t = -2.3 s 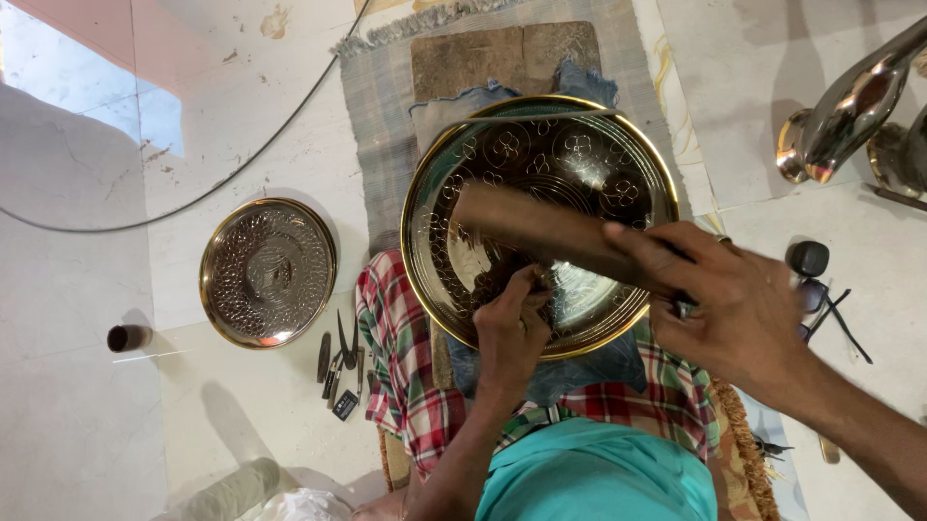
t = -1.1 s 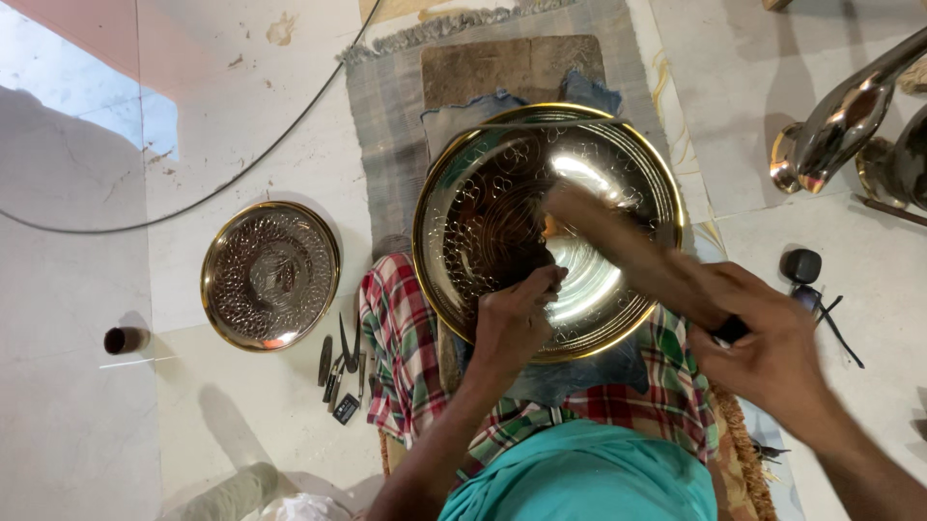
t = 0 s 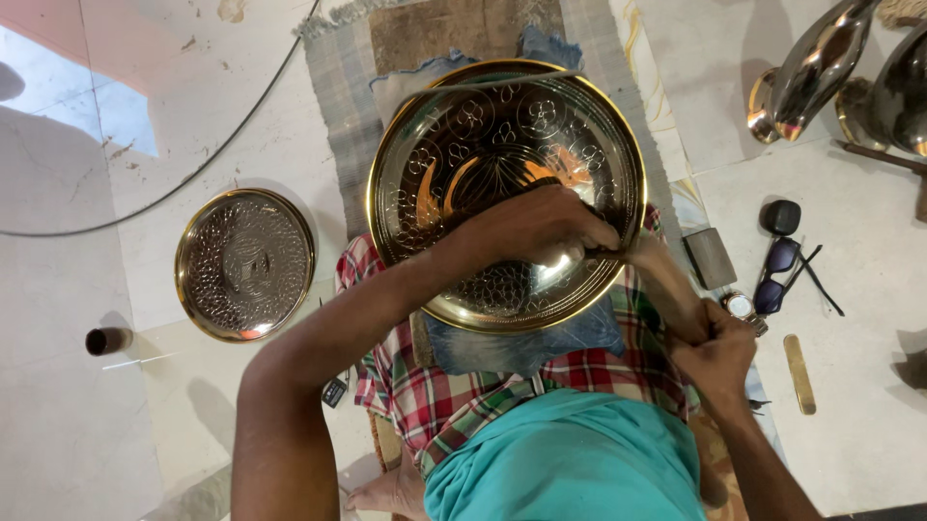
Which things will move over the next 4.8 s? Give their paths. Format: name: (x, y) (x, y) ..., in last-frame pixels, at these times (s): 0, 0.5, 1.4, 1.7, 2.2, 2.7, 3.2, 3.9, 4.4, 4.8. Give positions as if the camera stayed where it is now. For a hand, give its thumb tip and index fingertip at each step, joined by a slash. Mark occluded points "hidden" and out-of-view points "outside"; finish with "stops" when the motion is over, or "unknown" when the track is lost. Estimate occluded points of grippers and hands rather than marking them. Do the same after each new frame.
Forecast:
wooden mallet stick: (671, 294) (691, 323) (670, 304) (660, 296) (686, 255) (663, 218) (652, 295) (652, 297) (660, 327) (682, 315)
small metal chisel: (603, 252) (605, 279) (597, 275) (591, 263) (570, 231) (516, 217) (580, 247) (589, 274) (577, 290) (578, 273)
left hand: (576, 252)/(601, 251) (586, 273)/(581, 274) (573, 259)/(578, 275) (565, 242)/(588, 257) (538, 246)/(580, 217) (515, 246)/(527, 216) (544, 251)/(597, 235) (565, 259)/(575, 266) (549, 270)/(553, 278) (554, 264)/(586, 269)
right hand: (675, 336)/(687, 324) (668, 286)/(681, 300) (666, 310)/(684, 310) (666, 319)/(676, 317) (673, 299)/(676, 271) (702, 263)/(713, 243) (641, 346)/(649, 327) (657, 320)/(671, 303) (645, 318)/(661, 303) (654, 329)/(666, 313)

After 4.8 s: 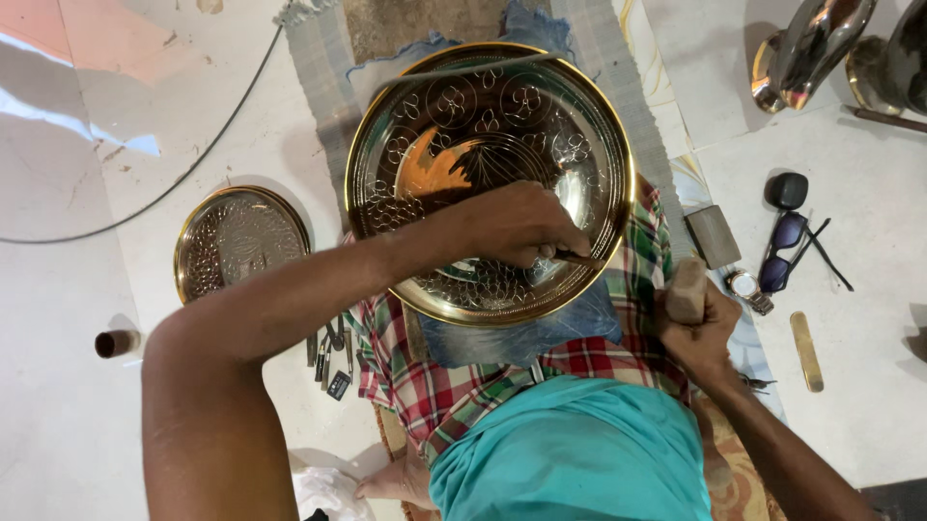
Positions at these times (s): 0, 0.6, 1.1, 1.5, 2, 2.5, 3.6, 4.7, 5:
wooden mallet stick: (687, 294) (641, 250) (634, 209) (662, 289) (675, 290) (651, 316) (652, 258) (630, 263) (646, 271)
small metal chisel: (577, 258) (553, 228) (520, 224) (550, 207) (568, 233) (579, 252) (550, 231) (541, 230) (559, 239)
left hand: (552, 249)/(585, 253) (517, 246)/(565, 217) (502, 239)/(521, 213) (549, 231)/(561, 204) (544, 244)/(581, 224) (557, 253)/(583, 248) (519, 250)/(557, 222) (512, 243)/(544, 215) (528, 249)/(571, 228)
right hand: (658, 310)/(670, 293) (664, 295)/(669, 258) (679, 256)/(687, 226) (631, 325)/(649, 286) (644, 337)/(684, 275) (651, 355)/(674, 320) (664, 313)/(664, 234) (637, 322)/(642, 246) (666, 323)/(683, 255)

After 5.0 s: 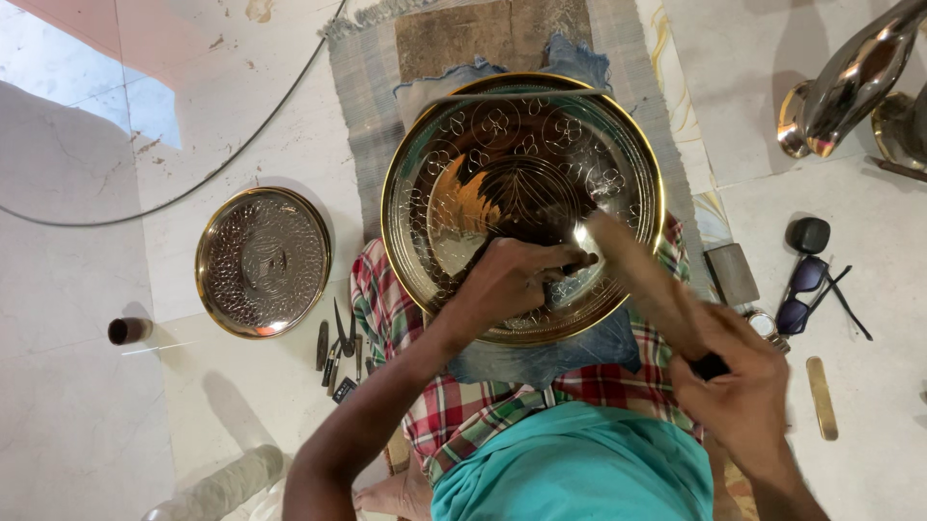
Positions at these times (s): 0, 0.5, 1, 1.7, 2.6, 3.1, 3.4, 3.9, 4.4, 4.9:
wooden mallet stick: (663, 304) (667, 352) (695, 362) (672, 266) (642, 270) (699, 289) (667, 339) (678, 351) (665, 236) (656, 269)
small metal chisel: (577, 265) (585, 279) (581, 287) (550, 265) (543, 261) (565, 271) (578, 288) (574, 292) (540, 274) (522, 278)
left hand: (545, 272)/(590, 255) (552, 280)/(593, 275) (549, 285)/(592, 285) (519, 289)/(553, 256) (519, 274)/(543, 247) (528, 279)/(571, 264) (538, 292)/(588, 282) (545, 297)/(590, 291) (516, 298)/(537, 262) (520, 287)/(528, 271)
right hand: (680, 357)/(701, 291) (661, 393)/(701, 335) (660, 399)/(695, 346) (679, 328)/(673, 249) (653, 331)/(654, 254) (670, 341)/(685, 269) (657, 390)/(678, 333) (665, 395)/(695, 336) (683, 308)/(666, 222) (690, 312)/(616, 240)

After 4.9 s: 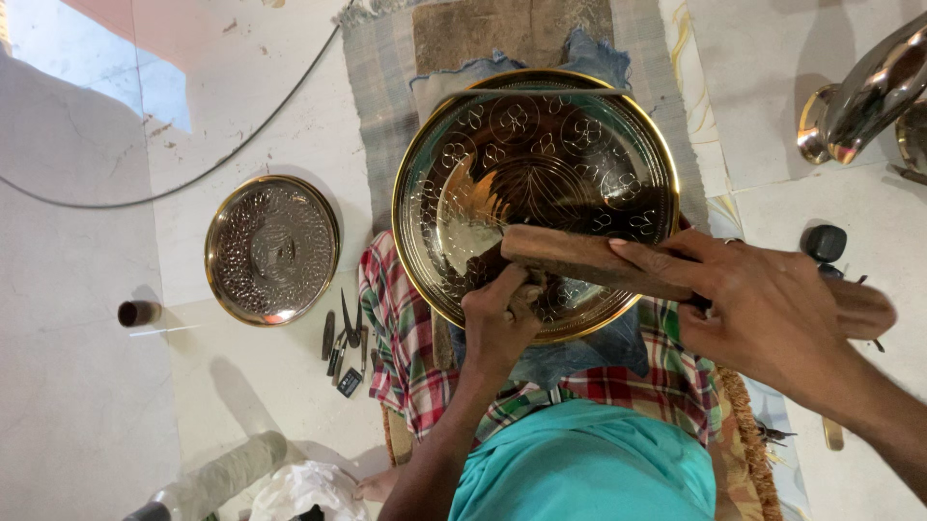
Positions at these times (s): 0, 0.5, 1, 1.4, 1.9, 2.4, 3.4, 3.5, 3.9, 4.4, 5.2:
wooden mallet stick: (666, 272) (637, 246) (675, 243) (656, 300) (682, 376) (696, 294) (633, 260) (628, 249) (636, 255) (669, 294) (708, 341)
small metal chisel: (530, 276) (548, 266) (556, 269) (561, 277) (585, 304) (567, 278) (535, 275) (534, 275) (538, 276) (551, 285) (573, 286)
left hand: (528, 285)/(536, 269) (523, 281)/(548, 250) (526, 286)/(555, 258) (532, 290)/(572, 266) (560, 299)/(600, 302) (535, 295)/(569, 267) (529, 304)/(535, 264) (530, 306)/(538, 266) (532, 304)/(545, 273) (538, 301)/(567, 274) (558, 307)/(586, 282)
right hand: (699, 317)/(627, 241) (659, 309)/(645, 224) (686, 306)/(701, 222) (672, 347)/(672, 273) (664, 404)/(700, 361) (676, 354)/(676, 287) (668, 307)/(619, 221) (673, 302)/(630, 220) (665, 303)/(607, 226) (685, 331)/(668, 254) (684, 386)/(723, 331)

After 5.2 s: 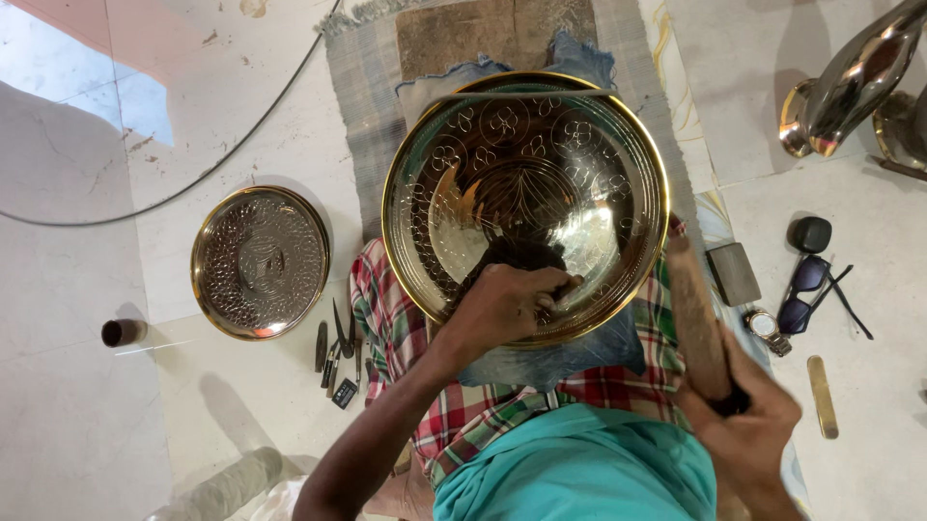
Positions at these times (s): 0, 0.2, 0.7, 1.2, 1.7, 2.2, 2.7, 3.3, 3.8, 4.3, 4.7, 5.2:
wooden mallet stick: (702, 336) (663, 308) (595, 231) (587, 232) (598, 231) (640, 287) (709, 317) (693, 282) (702, 322) (637, 284) (641, 272) (589, 238)
small metal chisel: (566, 287) (551, 291) (517, 282) (515, 279) (521, 279) (557, 286) (508, 272) (481, 252) (540, 277) (538, 282) (514, 290) (503, 296)
large engraved brass plate: (524, 208) (524, 208) (524, 208) (524, 208) (524, 208) (524, 208) (524, 208) (551, 204) (541, 206) stops
left hand: (553, 308)/(579, 282) (534, 308)/(568, 282) (523, 317)/(523, 278) (521, 306)/(526, 288) (531, 315)/(536, 285) (541, 317)/(568, 276) (523, 266)/(528, 258) (495, 250)/(491, 230) (525, 296)/(544, 266) (515, 305)/(542, 268) (515, 310)/(522, 279) (488, 317)/(499, 292)
right hand: (681, 382)/(717, 326) (690, 347)/(687, 277) (657, 287)/(601, 220) (643, 283)/(572, 211) (639, 279)/(586, 207) (663, 329)/(651, 261) (663, 351)/(674, 321) (647, 307)/(661, 304) (675, 370)/(703, 309) (674, 333)/(650, 257) (654, 301)/(616, 237) (639, 290)/(561, 216)

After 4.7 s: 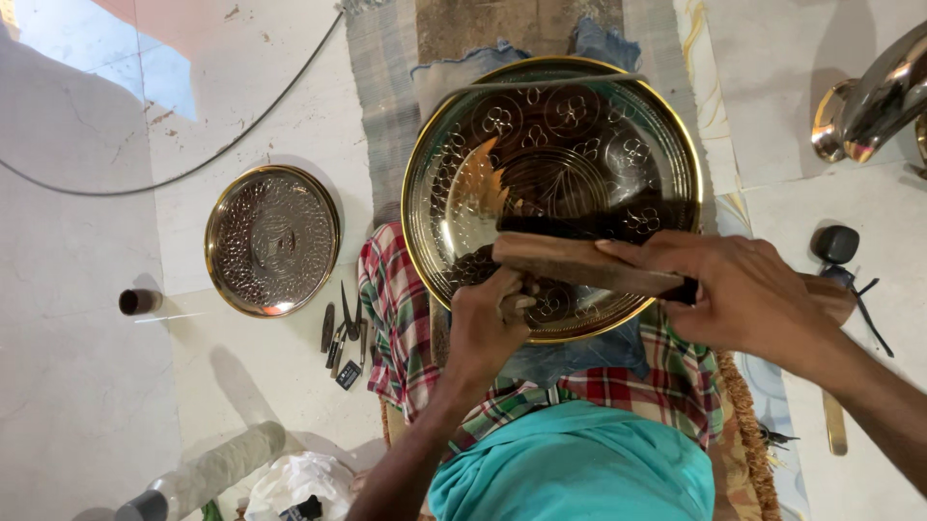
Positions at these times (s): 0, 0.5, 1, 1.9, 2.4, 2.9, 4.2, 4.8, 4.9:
wooden mallet stick: (652, 274) (601, 235) (608, 245) (636, 242) (636, 226) (664, 308) (612, 244) (694, 349) (693, 351)
small metal chisel: (521, 284) (509, 289) (507, 283) (519, 280) (523, 275) (558, 285) (517, 286) (589, 256) (592, 260)
left hand: (520, 303)/(530, 273) (492, 309)/(505, 285) (505, 307)/(508, 287) (517, 313)/(524, 282) (523, 316)/(537, 280) (527, 308)/(564, 280) (519, 318)/(522, 292) (563, 275)/(607, 244) (569, 277)/(612, 252)
right hand: (663, 304)/(629, 236) (648, 291)/(573, 211) (637, 288)/(561, 210) (664, 286)/(593, 217) (675, 301)/(648, 243) (667, 371)/(675, 292) (652, 284)/(553, 233) (642, 382)/(687, 328) (639, 392)/(686, 341)

